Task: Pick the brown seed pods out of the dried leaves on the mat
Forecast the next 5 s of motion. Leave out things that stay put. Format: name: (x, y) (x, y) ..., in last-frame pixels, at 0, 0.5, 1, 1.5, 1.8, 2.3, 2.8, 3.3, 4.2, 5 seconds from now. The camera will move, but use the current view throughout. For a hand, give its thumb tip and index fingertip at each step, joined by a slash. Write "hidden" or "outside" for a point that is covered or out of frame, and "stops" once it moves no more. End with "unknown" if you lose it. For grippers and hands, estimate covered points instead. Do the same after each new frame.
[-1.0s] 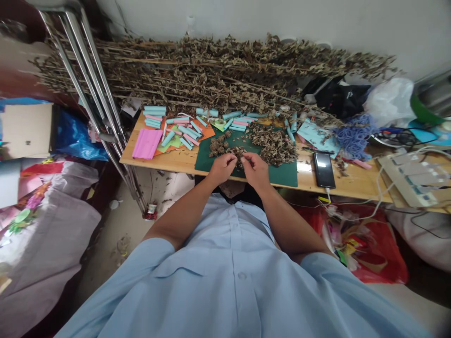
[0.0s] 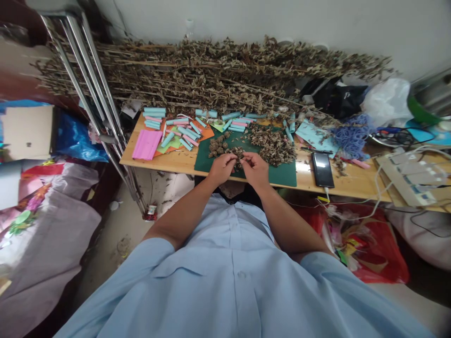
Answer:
small clump of dried leaves: (237, 155) (237, 155) (237, 155) (237, 155) (237, 155) (237, 155) (238, 157) (237, 157) (249, 155) (248, 156)
left hand: (235, 161)/(239, 161) (235, 162)/(236, 165) (236, 162)/(237, 166) (236, 163)/(237, 166) (238, 165)/(239, 167) (237, 164)/(239, 166) (237, 165)/(240, 164) (221, 161)/(225, 154) (245, 164)/(240, 146) (252, 170)/(254, 151)
right hand: (242, 160)/(243, 154) (244, 159)/(245, 154) (248, 157)/(245, 156) (244, 162)/(243, 159) (241, 163)/(240, 163) (245, 178)/(244, 179) (245, 186)/(243, 185) (262, 175)/(260, 174) stops

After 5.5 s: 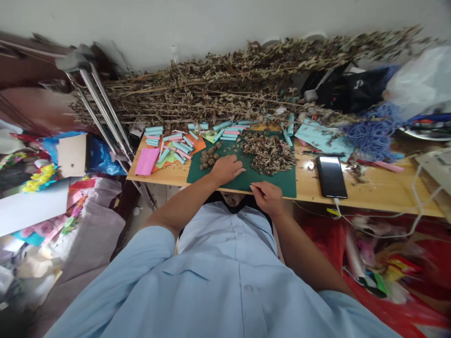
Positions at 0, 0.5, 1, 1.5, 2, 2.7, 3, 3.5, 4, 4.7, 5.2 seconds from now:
left hand: (244, 171)/(238, 168) (243, 166)/(236, 168) (246, 174)/(239, 166) (241, 174)/(238, 155) (243, 179)/(236, 162) (241, 178)/(234, 164) (246, 176)/(234, 160) (252, 177)/(245, 161) (249, 171)/(243, 168) (252, 170)/(241, 171) (247, 168)/(240, 169)

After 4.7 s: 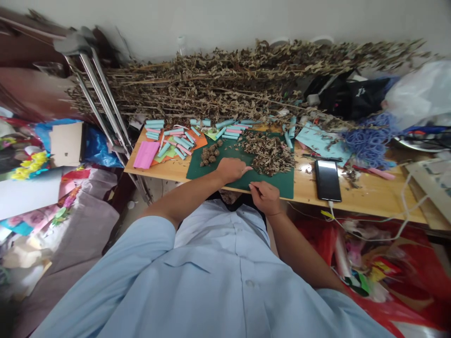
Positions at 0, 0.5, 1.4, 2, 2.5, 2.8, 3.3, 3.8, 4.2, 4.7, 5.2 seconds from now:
small clump of dried leaves: (236, 170) (233, 170) (234, 169) (236, 171) (228, 160) (229, 160) (228, 161) (225, 169) (222, 170) (221, 169) (219, 165)
left hand: (252, 169)/(240, 169) (247, 168)/(240, 168) (243, 168)/(243, 166) (249, 174)/(242, 170) (239, 153)/(234, 159) (235, 148)/(234, 151) (227, 141)/(232, 153) (222, 146)/(222, 163) (221, 150)/(223, 161) (226, 154)/(228, 157) (216, 149)/(223, 160)

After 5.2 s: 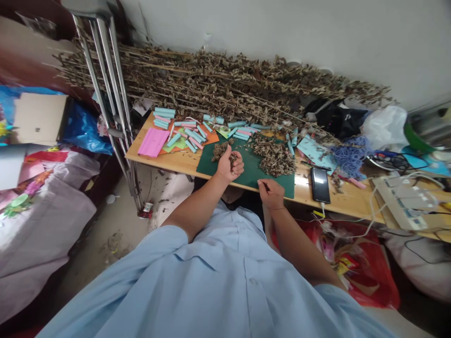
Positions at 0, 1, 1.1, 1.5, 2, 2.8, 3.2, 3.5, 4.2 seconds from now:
small clump of dried leaves: (233, 161) (236, 163) (236, 163) (237, 165) (239, 167) (241, 166) (238, 166) stops
left hand: (231, 145)/(239, 156) (240, 151)/(244, 153) stops
right hand: (260, 183)/(258, 182) (260, 182)/(258, 181) (259, 181)/(258, 180) (254, 172)/(252, 171) (242, 166)/(240, 166) (245, 162)/(243, 159) (252, 162)/(249, 157) (257, 168)/(254, 165) (255, 171)/(252, 168)

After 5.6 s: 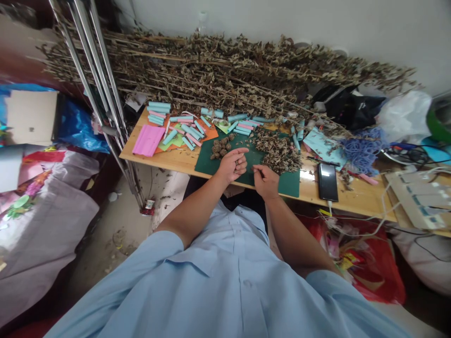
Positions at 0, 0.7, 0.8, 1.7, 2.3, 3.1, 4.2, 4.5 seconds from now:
left hand: (245, 155)/(247, 151) (243, 150)/(245, 149) (242, 149)/(244, 148) (242, 148)/(245, 151) (242, 146)/(244, 150) (243, 148)/(244, 150) (243, 153)/(247, 150) (247, 155)/(249, 151)
right hand: (256, 170)/(252, 167) (235, 172)/(246, 157) (235, 170)/(245, 156) (242, 162)/(251, 149) (239, 166)/(245, 154) (239, 167)/(245, 154) (249, 175)/(250, 166) (249, 175)/(251, 166)

